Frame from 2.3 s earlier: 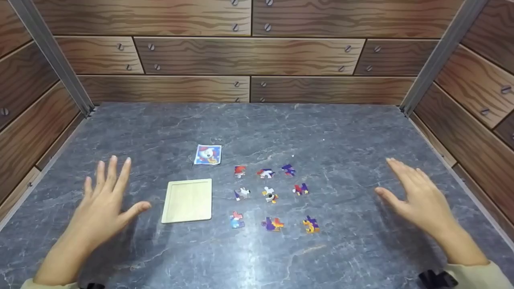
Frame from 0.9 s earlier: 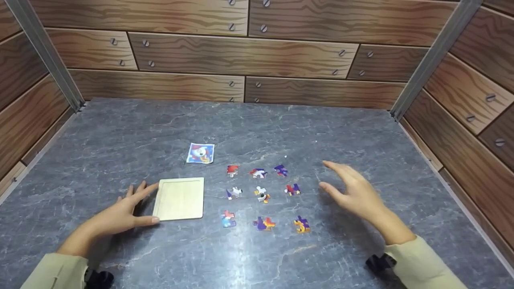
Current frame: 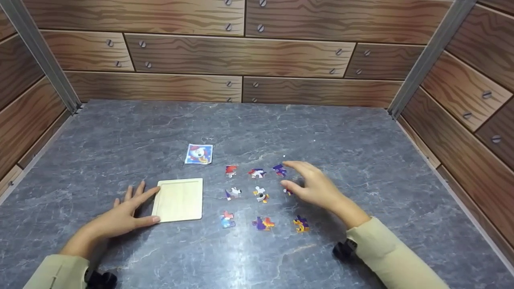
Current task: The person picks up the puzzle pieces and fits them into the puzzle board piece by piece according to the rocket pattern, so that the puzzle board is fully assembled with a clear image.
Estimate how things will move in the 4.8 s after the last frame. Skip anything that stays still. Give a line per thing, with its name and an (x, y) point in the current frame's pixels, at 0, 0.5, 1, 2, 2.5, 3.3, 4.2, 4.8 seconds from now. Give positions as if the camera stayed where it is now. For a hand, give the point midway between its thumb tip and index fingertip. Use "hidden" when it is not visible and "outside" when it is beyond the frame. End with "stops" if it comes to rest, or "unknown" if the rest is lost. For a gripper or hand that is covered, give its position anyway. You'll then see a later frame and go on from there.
red corner puzzle piece: (231, 170) (231, 170) (231, 170) (231, 170) (231, 172) (216, 175) (173, 192) (168, 191)
right hand: (288, 175) (271, 173) (254, 171) (242, 173) (242, 177) (229, 178) (188, 195) (182, 194)

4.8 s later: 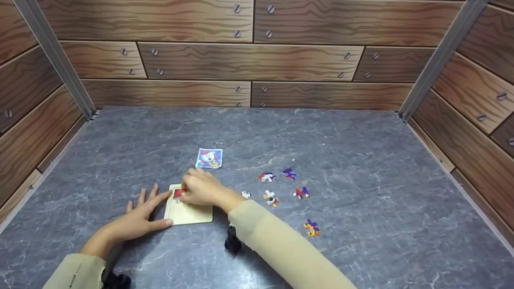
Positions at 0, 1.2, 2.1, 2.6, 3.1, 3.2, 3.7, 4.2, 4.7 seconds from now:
right hand: (193, 198) (191, 188) (239, 176) (261, 171) (276, 171) (277, 173) (277, 179) stops

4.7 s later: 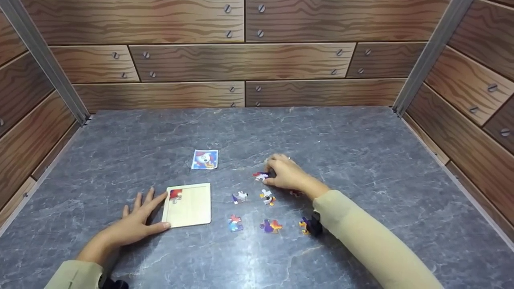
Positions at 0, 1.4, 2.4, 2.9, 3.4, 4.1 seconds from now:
red, white and purple puzzle piece: (261, 177) (258, 176) (248, 173) (230, 178) (214, 181) (194, 188)
right hand: (273, 182) (270, 180) (260, 178) (242, 183) (228, 186) (209, 193)

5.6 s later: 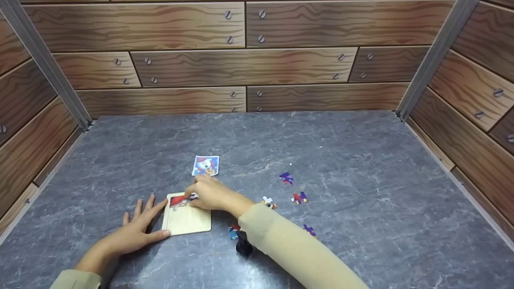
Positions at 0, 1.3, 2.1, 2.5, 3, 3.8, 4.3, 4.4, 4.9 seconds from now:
right hand: (198, 205) (214, 195) (248, 185) (267, 181) (290, 176) (298, 178) (295, 180) stops

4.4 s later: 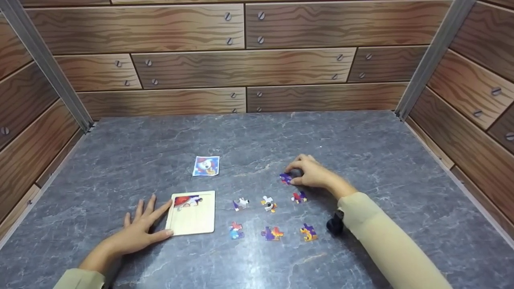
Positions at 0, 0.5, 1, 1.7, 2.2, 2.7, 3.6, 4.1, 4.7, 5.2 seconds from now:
purple corner puzzle piece: (286, 178) (287, 179) (287, 173) (282, 165) (263, 168) (241, 173) (211, 188) (206, 196) (205, 199) (204, 200)
right hand: (294, 181) (297, 183) (298, 177) (292, 172) (275, 174) (253, 179) (224, 190) (220, 199) (219, 202) (214, 203)

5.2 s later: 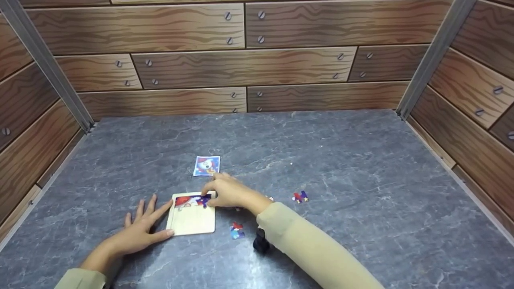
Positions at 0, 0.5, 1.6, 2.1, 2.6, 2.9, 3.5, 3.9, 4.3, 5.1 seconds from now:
white and purple puzzle piece: (241, 205) (241, 205) (241, 205) (241, 205) (241, 205) (241, 204) (242, 204) (241, 199) (237, 197) (218, 196)
right hand: (215, 203) (216, 196) (248, 193) (251, 201) (251, 205) (251, 206) (253, 208) (252, 202) (248, 200) (230, 199)

